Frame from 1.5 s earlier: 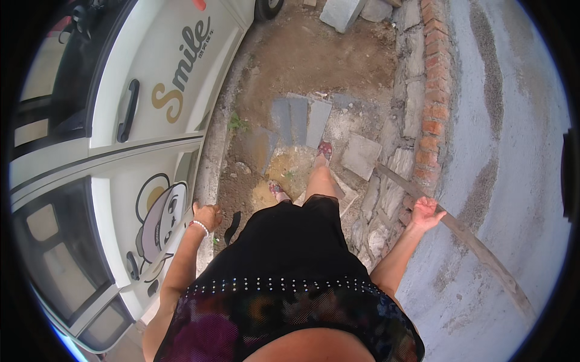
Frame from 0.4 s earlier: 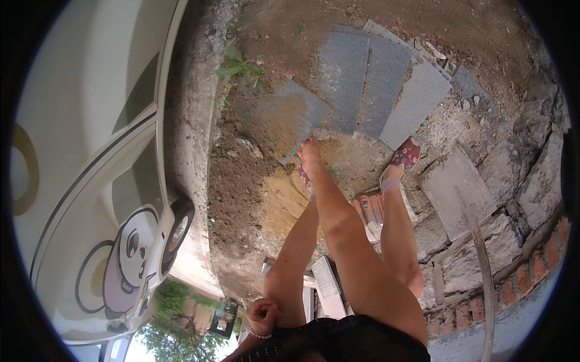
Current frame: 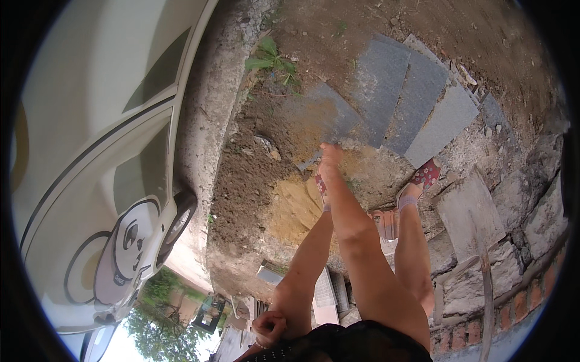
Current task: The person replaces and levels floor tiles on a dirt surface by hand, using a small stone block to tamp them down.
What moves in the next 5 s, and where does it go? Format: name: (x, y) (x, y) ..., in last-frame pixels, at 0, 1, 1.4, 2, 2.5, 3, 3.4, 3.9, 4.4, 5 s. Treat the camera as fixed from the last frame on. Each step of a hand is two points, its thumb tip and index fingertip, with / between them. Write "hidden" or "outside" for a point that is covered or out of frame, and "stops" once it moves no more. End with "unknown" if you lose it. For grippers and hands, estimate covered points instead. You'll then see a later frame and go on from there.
left hand: (283, 320)/(281, 314) (311, 298)/(310, 298) (433, 183)/(418, 180) outside outside outside outside (502, 39)/(491, 24) (499, 38)/(487, 30) (508, 35)/(506, 36)
right hand: (322, 144)/(326, 143) (408, 202)/(409, 205) (553, 186)/(543, 189) unknown

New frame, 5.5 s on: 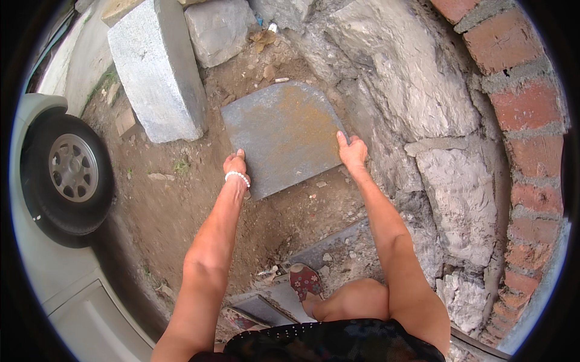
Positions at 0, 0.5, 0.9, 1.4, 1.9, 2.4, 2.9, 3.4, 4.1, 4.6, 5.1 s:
square gray tile with yellow-brown stain: (285, 136) (279, 135) (274, 134) (274, 141) (269, 148) (280, 169) (279, 148) (279, 140) (280, 147) stops
left hand: (242, 150)/(237, 156) (250, 172)/(242, 165) (249, 163)/(244, 163) (247, 168)/(244, 170) (246, 175)/(248, 178) (253, 195)/(253, 196) (250, 174)/(249, 176) (252, 168)/(249, 176) (215, 166)/(214, 164) (195, 279)/(194, 277) (184, 286)/(181, 285)
right hand: (338, 135)/(349, 145) (308, 159)/(326, 137) (306, 147)/(327, 126) (305, 154)/(323, 130) (306, 162)/(327, 136) (327, 171)/(351, 159) (325, 148)/(344, 149) (331, 134)/(347, 142) (353, 183)/(360, 184) (336, 245)/(339, 231) (328, 247)/(327, 236)

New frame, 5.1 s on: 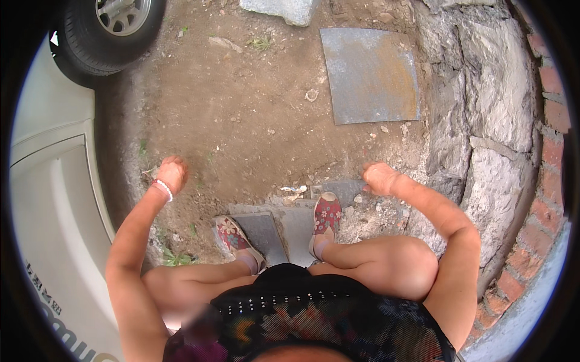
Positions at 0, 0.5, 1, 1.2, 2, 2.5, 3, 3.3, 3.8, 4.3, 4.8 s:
square gray tile with yellow-brown stain: (373, 77) (373, 77) (373, 77) (373, 77) (373, 77) (373, 77) (370, 75) (378, 72) (391, 55) (378, 67) (358, 72)
left hand: (186, 174)/(183, 171) (206, 209)/(202, 206) (218, 208)/(215, 205) (220, 210)/(218, 206) (217, 209)/(214, 206) (205, 194)/(205, 191) (214, 115)/(209, 108) (262, 131)/(255, 109) (309, 101)/(301, 97) (375, 66)/(375, 74) (347, 83)/(345, 77)
right hand: (365, 189)/(367, 179) (281, 122)/(297, 103) (322, 141)/(344, 139) (284, 125)/(307, 120) (302, 120)/(311, 98) (355, 152)/(354, 147) (322, 99)/(320, 93) (338, 101)/(334, 93) (378, 88)/(377, 81) (395, 125)/(390, 84) (365, 134)/(377, 102)

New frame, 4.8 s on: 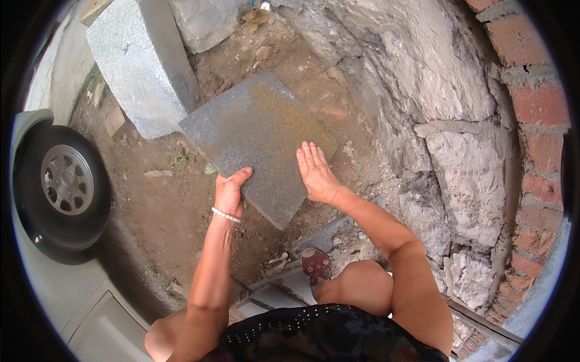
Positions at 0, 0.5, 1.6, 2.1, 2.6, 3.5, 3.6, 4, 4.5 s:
square gray tile with yellow-brown stain: (258, 145) (241, 175) (266, 155) (300, 106) (276, 157) (244, 219) (243, 232) (252, 198) (253, 202)
left hand: (249, 170)/(248, 161) (222, 193)/(224, 184) (245, 160)/(247, 154) (288, 113)/(289, 115) (258, 164)/(260, 159) (216, 245)/(214, 229) (220, 252)/(220, 245) (240, 230)/(240, 222) (236, 228)/(234, 217)
right hand: (308, 184)/(300, 149) (292, 201)/(279, 171) (316, 188)/(307, 153) (340, 157)/(334, 122) (331, 184)/(319, 154) (282, 244)/(274, 224) (283, 249)/(272, 230) (299, 221)/(290, 201) (291, 230)/(285, 210)

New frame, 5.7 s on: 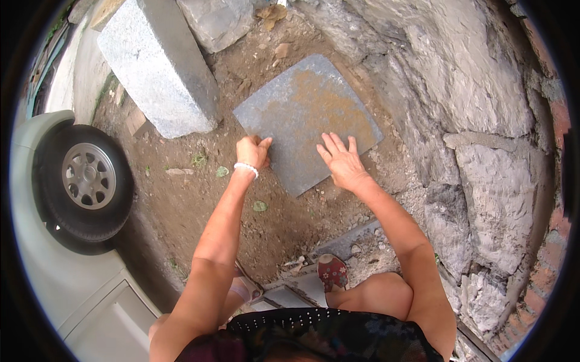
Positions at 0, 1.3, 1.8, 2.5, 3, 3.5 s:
left hand: (273, 139)/(265, 147) (303, 155)/(276, 121) (183, 263)/(179, 259) (206, 298)/(203, 298) (207, 279)/(204, 274) (203, 259)/(190, 246)
right hand: (334, 170)/(325, 142) (326, 126)/(335, 98) (342, 213)/(345, 204) (323, 258)/(326, 248) (267, 228)/(259, 216) (248, 165)/(248, 143)

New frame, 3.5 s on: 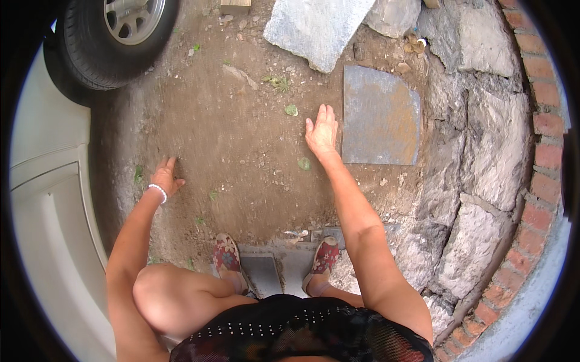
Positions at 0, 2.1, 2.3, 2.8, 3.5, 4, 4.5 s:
plain gray tile: (264, 287) (264, 287) (264, 287) (264, 287) (264, 287) (264, 287) (247, 284)
left hand: (182, 186)/(174, 161) (195, 176)/(173, 133) (191, 175)/(173, 135) (219, 195)/(217, 191) (156, 222)/(155, 213) (224, 276)/(222, 266) (238, 276)/(225, 258)
right hand: (309, 120)/(322, 104) (267, 166)/(278, 146) (267, 194)/(265, 174) (376, 254)/(374, 250) (370, 194)/(364, 183) (320, 191)/(319, 188) (309, 218)/(311, 215)

